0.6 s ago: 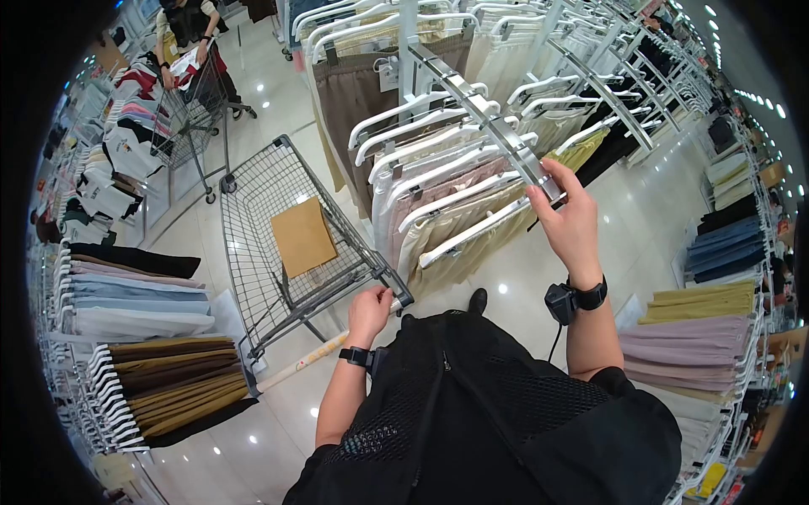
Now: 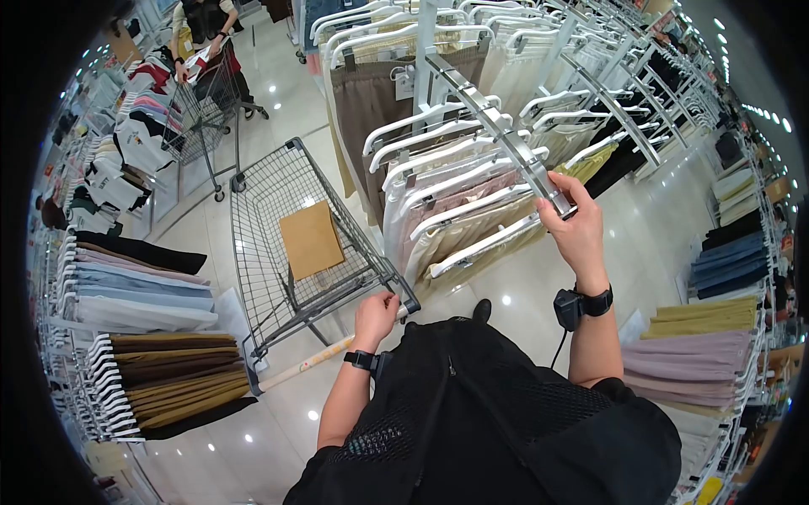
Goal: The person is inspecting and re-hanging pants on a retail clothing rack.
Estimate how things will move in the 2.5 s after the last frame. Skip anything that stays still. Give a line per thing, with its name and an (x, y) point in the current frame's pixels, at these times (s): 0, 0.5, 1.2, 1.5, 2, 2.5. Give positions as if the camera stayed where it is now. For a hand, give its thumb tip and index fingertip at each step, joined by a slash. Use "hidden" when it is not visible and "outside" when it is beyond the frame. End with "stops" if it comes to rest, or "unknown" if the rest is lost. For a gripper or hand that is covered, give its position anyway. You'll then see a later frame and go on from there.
metal shopping cart: (311, 261) (310, 262) (309, 264) (306, 272) (298, 270) (303, 282)
left hand: (397, 294)/(394, 297) (397, 294)/(394, 296) (397, 296)/(394, 297) (397, 294)/(394, 298) (323, 321)/(320, 319) (294, 349)/(292, 357)
right hand: (538, 197)/(550, 173) (541, 199)/(551, 173) (542, 199)/(551, 172) (541, 201)/(548, 174) (562, 206)/(574, 175) (393, 333)/(384, 314)

